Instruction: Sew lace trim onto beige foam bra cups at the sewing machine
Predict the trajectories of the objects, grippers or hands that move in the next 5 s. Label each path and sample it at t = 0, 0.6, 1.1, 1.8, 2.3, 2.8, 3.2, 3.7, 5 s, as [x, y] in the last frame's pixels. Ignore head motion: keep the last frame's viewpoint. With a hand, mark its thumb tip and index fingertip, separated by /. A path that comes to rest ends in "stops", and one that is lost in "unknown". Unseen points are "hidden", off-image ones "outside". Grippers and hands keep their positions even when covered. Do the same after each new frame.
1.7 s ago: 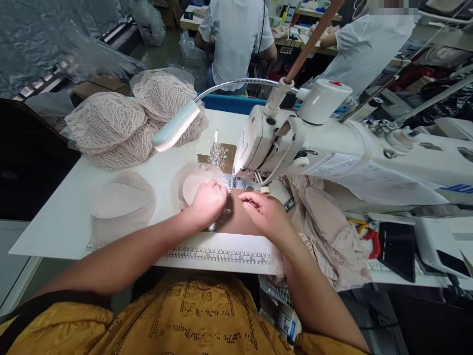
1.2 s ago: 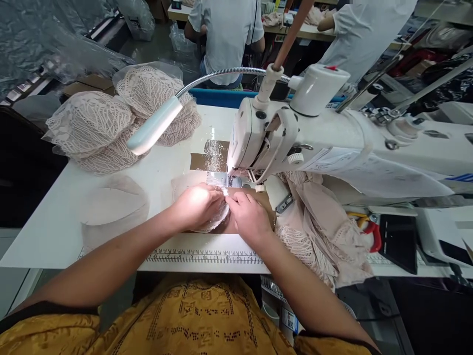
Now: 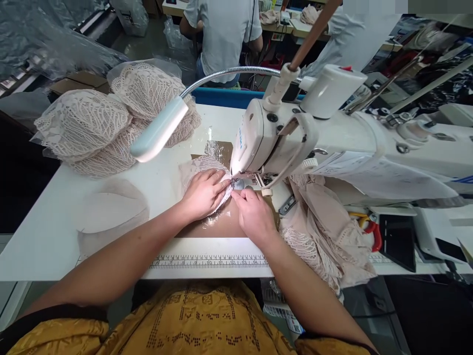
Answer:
beige foam bra cup with lace: [205, 184] [208, 229] [211, 230] [208, 212] [200, 209] [199, 206] [198, 207] [198, 206] [199, 193]
left hand: [225, 191]/[230, 181] [213, 229]/[228, 228] [225, 214]/[233, 201] [214, 201]/[230, 191] [222, 210]/[217, 215] [221, 218]/[228, 216] [218, 218]/[230, 216] [219, 218]/[233, 215] [213, 204]/[231, 192]
right hand: [242, 203]/[231, 192] [242, 205]/[230, 200] [242, 206]/[232, 197] [242, 200]/[233, 190] [248, 209]/[239, 202] [244, 230]/[230, 224] [245, 231]/[230, 224] [248, 223]/[233, 214] [243, 212]/[232, 208]

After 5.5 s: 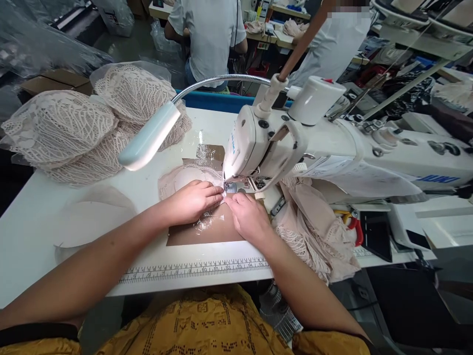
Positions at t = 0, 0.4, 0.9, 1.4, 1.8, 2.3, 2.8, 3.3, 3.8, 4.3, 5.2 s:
beige foam bra cup with lace: [191, 188] [190, 182] [191, 180] [200, 214] [199, 213] [198, 207] [198, 198] [198, 191] [199, 188] stops
left hand: [212, 202]/[225, 197] [211, 196]/[225, 192] [210, 193]/[224, 186] [212, 200]/[206, 197] [218, 210]/[224, 199] [216, 204]/[226, 195] [215, 203]/[225, 195] [218, 201]/[226, 194] [218, 204]/[224, 195] [212, 207]/[222, 203] [219, 208]/[225, 197]

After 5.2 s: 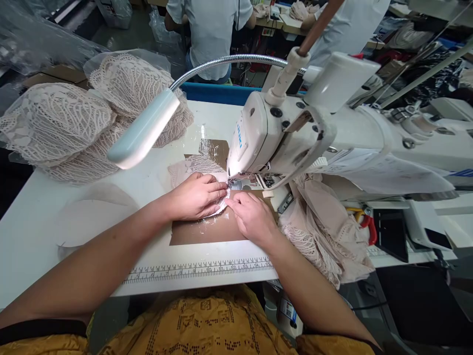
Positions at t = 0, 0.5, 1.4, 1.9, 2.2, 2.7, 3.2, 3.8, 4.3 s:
beige foam bra cup with lace: [200, 182] [199, 183] [197, 182] [195, 181] [195, 181] [194, 179] [191, 172] [177, 170] [174, 167]
beige foam bra cup with lace: [96, 217] [96, 217] [96, 217] [96, 217] [96, 217] [96, 217] [96, 217] [96, 217] [122, 242]
left hand: [223, 206]/[229, 194] [222, 206]/[227, 196] [223, 208]/[229, 199] [222, 207]/[229, 196] [220, 210]/[228, 201] [222, 204]/[228, 196] [214, 185]/[221, 179] [187, 182]/[189, 163] [109, 237]/[100, 241]
right hand: [235, 207]/[225, 202] [237, 207]/[226, 204] [237, 205]/[226, 199] [240, 202]/[228, 195] [241, 202]/[230, 193] [240, 202]/[228, 193] [239, 202]/[228, 195] stops

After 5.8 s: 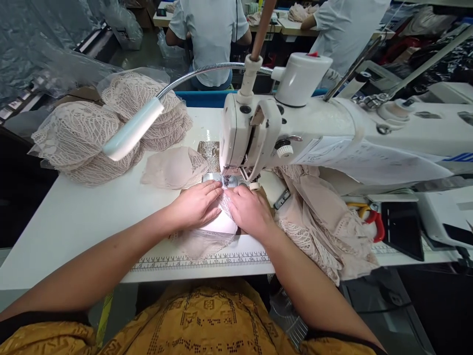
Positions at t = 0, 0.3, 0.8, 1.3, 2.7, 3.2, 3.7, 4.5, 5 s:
beige foam bra cup with lace: [207, 227] [207, 222] [204, 215] [201, 207] [199, 201] [199, 200] [202, 197] [202, 187] [201, 184]
left hand: [220, 208]/[224, 189] [221, 206]/[225, 186] [215, 201]/[225, 186] [218, 203]/[221, 196] [217, 204]/[226, 198] [218, 201]/[226, 192] [217, 198]/[227, 191] [215, 197]/[222, 185] [214, 191]/[207, 198]

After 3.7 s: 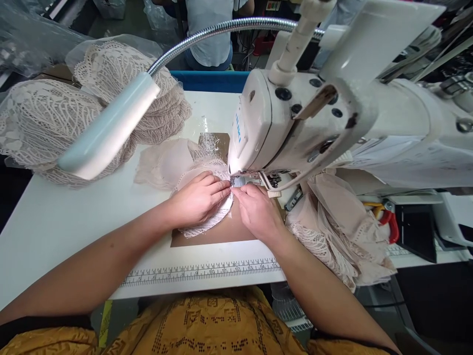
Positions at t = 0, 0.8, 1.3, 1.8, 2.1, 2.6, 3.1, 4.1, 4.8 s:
beige foam bra cup with lace: [205, 197] [204, 186] stops
left hand: [223, 201]/[234, 192] [221, 199]/[228, 185] [221, 194]/[212, 201] [220, 206]/[226, 193] [218, 213]/[230, 194] [220, 214]/[230, 193] [219, 211]/[228, 196] [218, 216]/[227, 210] [225, 202]/[230, 193]
right hand: [243, 197]/[230, 189] [244, 199]/[230, 190] [245, 200]/[231, 194] [242, 201]/[229, 190] [244, 204]/[231, 192] [244, 204]/[230, 193] [245, 204]/[229, 196] [242, 215]/[228, 212] [241, 215]/[231, 213]

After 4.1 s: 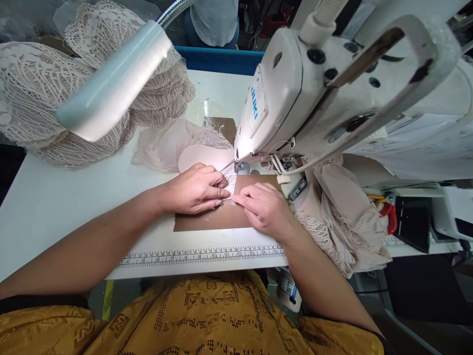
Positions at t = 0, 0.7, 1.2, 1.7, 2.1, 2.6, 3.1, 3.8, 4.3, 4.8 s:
beige foam bra cup with lace: [207, 168] [208, 168] [207, 165] [205, 161] [205, 162] [211, 188] [205, 179] stops
left hand: [222, 202]/[231, 197] [230, 188]/[235, 180] [227, 187]/[237, 177] [223, 179]/[236, 173] [223, 178]/[234, 167] [224, 218]/[224, 193] [223, 189]/[214, 199] [226, 195]/[214, 203] [222, 197]/[228, 192] [230, 198]/[236, 183]
right hand: [246, 202]/[231, 199] [245, 203]/[234, 201] [245, 193]/[235, 190] [249, 188]/[235, 177] [249, 186]/[235, 179] [248, 188]/[236, 179] [252, 192]/[235, 181] [238, 192]/[230, 195] [246, 207]/[240, 207] [239, 206]/[235, 202]

